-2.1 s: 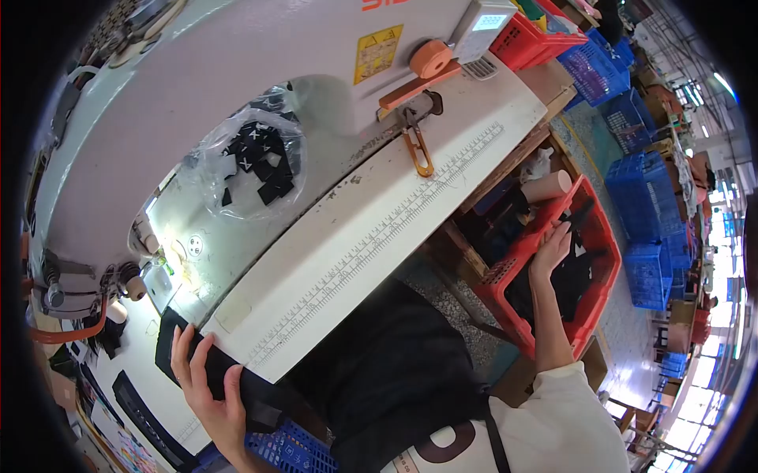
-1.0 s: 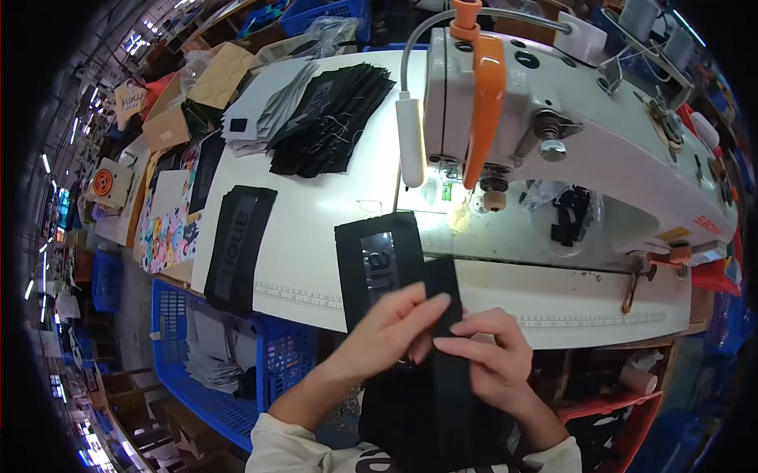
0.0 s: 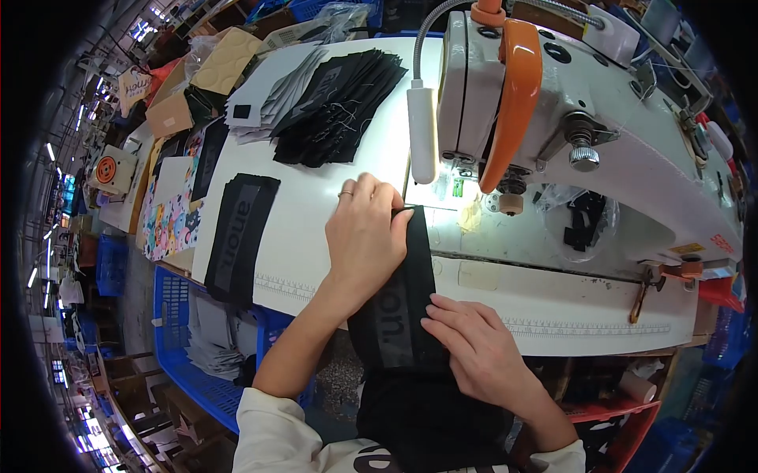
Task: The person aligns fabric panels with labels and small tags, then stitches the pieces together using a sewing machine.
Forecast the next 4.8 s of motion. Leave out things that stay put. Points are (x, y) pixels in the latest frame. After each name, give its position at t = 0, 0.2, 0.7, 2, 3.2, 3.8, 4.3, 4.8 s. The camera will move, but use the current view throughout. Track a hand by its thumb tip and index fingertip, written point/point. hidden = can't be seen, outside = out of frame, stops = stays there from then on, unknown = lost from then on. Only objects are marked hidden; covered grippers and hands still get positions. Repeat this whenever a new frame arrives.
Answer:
black fabric panel with anon label: (391, 298) (390, 295) (403, 277) (406, 269) (410, 227) (416, 195) (405, 161) (402, 135)
narrow black fabric strip: (422, 287) (421, 287) (439, 268) (441, 260) (443, 262) (447, 200) (440, 190) (447, 203)
left hand: (404, 211)/(394, 214) (401, 211)/(389, 213) (436, 189)/(430, 187) (415, 185)/(412, 175) (424, 281)/(426, 265) (427, 120)/(419, 121) (435, 93)/(433, 91) (426, 211)/(443, 193)
right hand: (448, 350)/(430, 328) (452, 356)/(435, 334) (447, 333)/(438, 315) (450, 332)/(439, 308) (441, 359)/(434, 343) (444, 305)/(446, 269) (443, 267)/(449, 223) (442, 267)/(452, 220)

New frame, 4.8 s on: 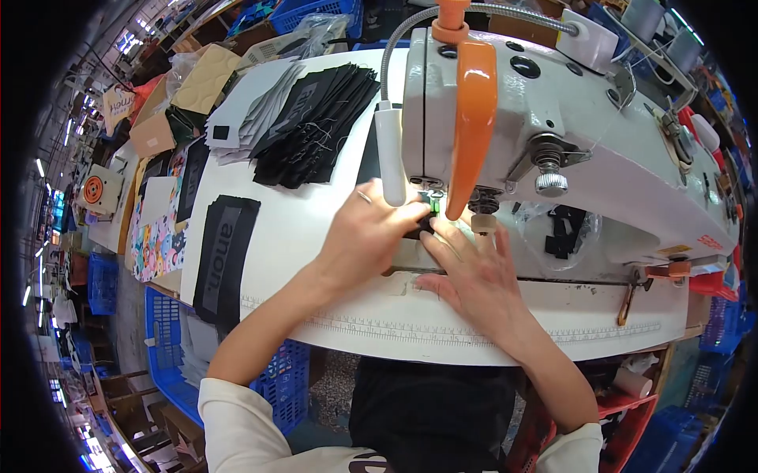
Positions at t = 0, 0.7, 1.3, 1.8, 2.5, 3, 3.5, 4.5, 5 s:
black fabric panel with anon label: (377, 154) (377, 157) (293, 96) (296, 108) stops
black fabric panel with anon label: (225, 257) (225, 257) (225, 257) (225, 257) (207, 265) (210, 267) (212, 266) (213, 255) (218, 264)
left hand: (403, 229)/(419, 210) (372, 176)/(359, 163) (270, 106)/(263, 103) (233, 256)/(225, 254) (235, 256)/(226, 255) (230, 252)/(224, 250) (237, 258)/(226, 251) (237, 244)/(230, 247) (229, 237)/(230, 239)
right hand: (422, 283)/(429, 237) (424, 282)/(431, 243) (426, 285)/(428, 251) stops

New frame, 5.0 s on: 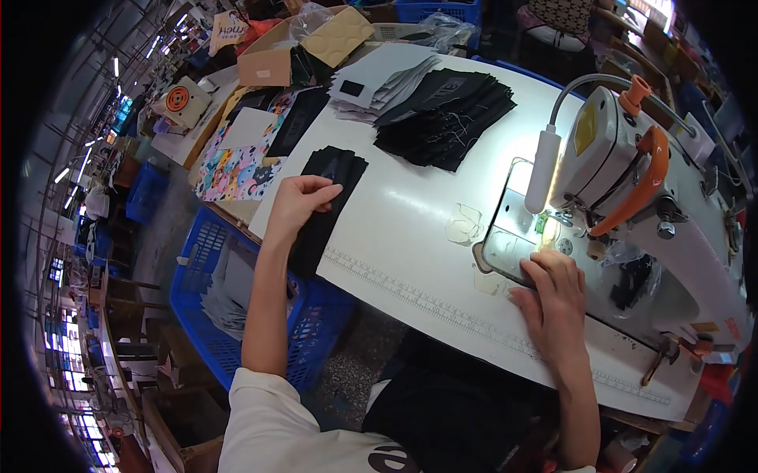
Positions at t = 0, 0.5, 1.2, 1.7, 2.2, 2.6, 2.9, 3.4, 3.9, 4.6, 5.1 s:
black fabric panel with anon label: (317, 207) (384, 238) (487, 310) (508, 304) (487, 285) (487, 289) (471, 283) (471, 283) (471, 283) (472, 294) (471, 297)
narrow black fabric strip: hidden hidden hidden hidden outside outside (580, 405) (535, 343) (510, 321) (507, 302) (507, 305)
left hand: (336, 186)/(333, 189) (391, 247)/(375, 253) (508, 263)/(498, 285) (510, 287)/(503, 291) (510, 313)/(529, 282) (520, 332)/(537, 311) (553, 411)/(562, 384) (521, 381)/(524, 360) (514, 325)/(522, 309) (527, 238)/(515, 236) (526, 233)/(518, 229)

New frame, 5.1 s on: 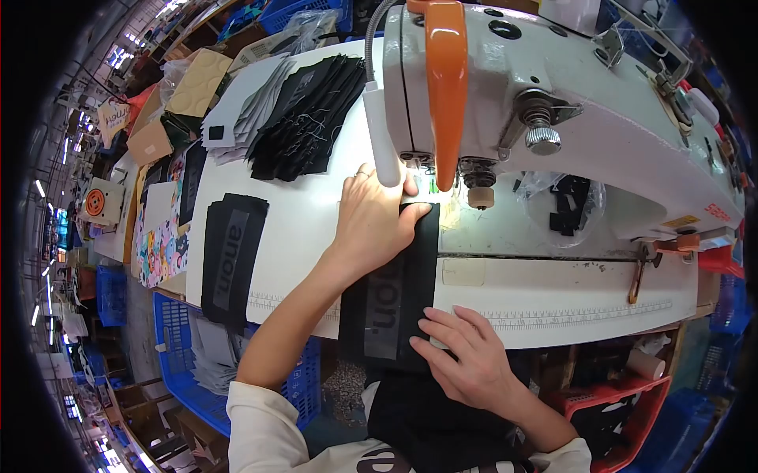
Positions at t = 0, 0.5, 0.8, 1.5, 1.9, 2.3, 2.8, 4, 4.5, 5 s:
black fabric panel with anon label: (387, 290) (386, 293) (389, 278) (389, 268) (389, 272) (389, 257) (389, 257) (389, 185) (403, 193) (371, 143)
narrow black fabric strip: (420, 287) (421, 287) (421, 269) (422, 258) (422, 263) (421, 259) (421, 258) (419, 195) (420, 190) (420, 198)
left hand: (417, 201)/(404, 202) (420, 205)/(403, 206) (414, 182)/(402, 186) (413, 177)/(405, 176) (402, 192)/(395, 181) (396, 345)/(419, 327) (408, 345)/(423, 328) (395, 90)/(389, 91) (390, 147)/(390, 136) (405, 212)/(416, 192)
right hand: (438, 358)/(424, 339) (435, 353)/(424, 337) (438, 330)/(428, 319) (440, 322)/(426, 308) (440, 330)/(427, 313) (433, 363)/(429, 345) (437, 359)/(430, 345) (421, 278)/(431, 236) (419, 275)/(431, 230) (418, 269)/(431, 218)

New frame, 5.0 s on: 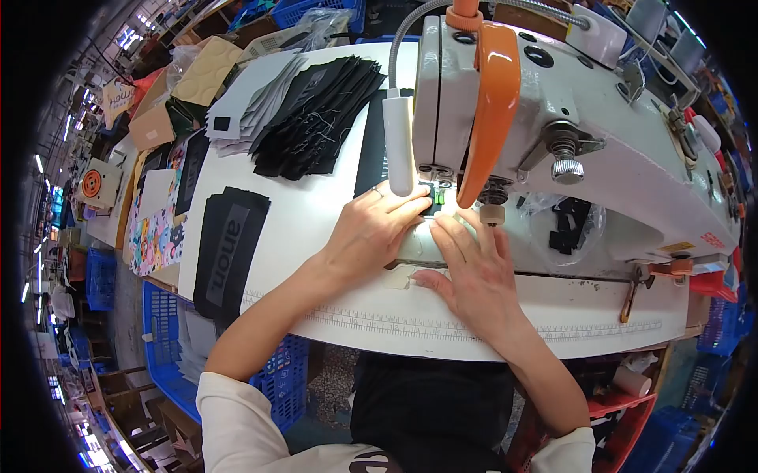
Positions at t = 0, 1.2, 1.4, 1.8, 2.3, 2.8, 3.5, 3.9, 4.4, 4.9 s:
black fabric panel with anon label: (379, 148) (303, 98) stops
black fabric panel with anon label: (230, 251) (230, 251) (230, 251) (207, 253) (324, 285) (416, 317) (411, 320) (411, 316) (398, 307) (386, 320)
narrow black fabric strip: hidden hidden hidden hidden hidden hidden (610, 453) (625, 445) (478, 364) (418, 321)
left hand: (409, 221)/(422, 202) (255, 115)/(242, 106) (240, 240)/(230, 235) (237, 248)/(228, 252) (345, 299)/(327, 306) (393, 278)/(390, 297) (394, 288)/(389, 298) (396, 292)/(392, 302) (459, 352)/(464, 344) (425, 248)/(421, 249)

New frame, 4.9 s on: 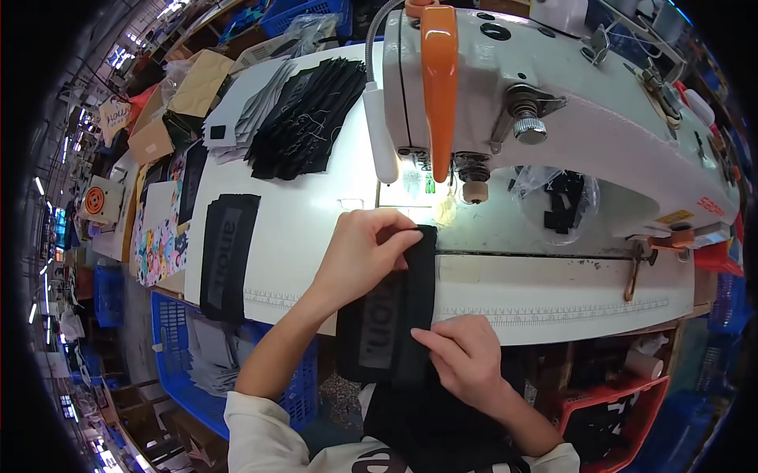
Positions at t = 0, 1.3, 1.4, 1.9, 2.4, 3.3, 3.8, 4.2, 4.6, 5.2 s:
black fabric panel with anon label: (384, 307) (385, 297) (387, 282) (385, 267) (386, 263) (387, 257) (387, 234) (379, 174) (391, 183) (364, 141)
narrow black fabric strip: (416, 307) (418, 290) (420, 275) (419, 259) (419, 255) (419, 257) (418, 236) (417, 188) (415, 189) (420, 195)
left hand: (417, 235)/(414, 237) (415, 217)/(402, 219) (416, 201)/(403, 203) (414, 185)/(402, 183) (413, 186)/(405, 182) (398, 337)/(417, 318) (393, 157)/(385, 152) (389, 91)/(388, 95) (389, 143)/(389, 124) (407, 209)/(416, 185)
right hand: (435, 346)/(420, 335) (436, 341)/(419, 327) (437, 326)/(421, 311) (438, 307)/(422, 292) (440, 303)/(424, 286) (432, 359)/(426, 343) (431, 335)/(428, 311) (432, 254)/(428, 223) (431, 254)/(429, 220) (429, 258)/(429, 215)

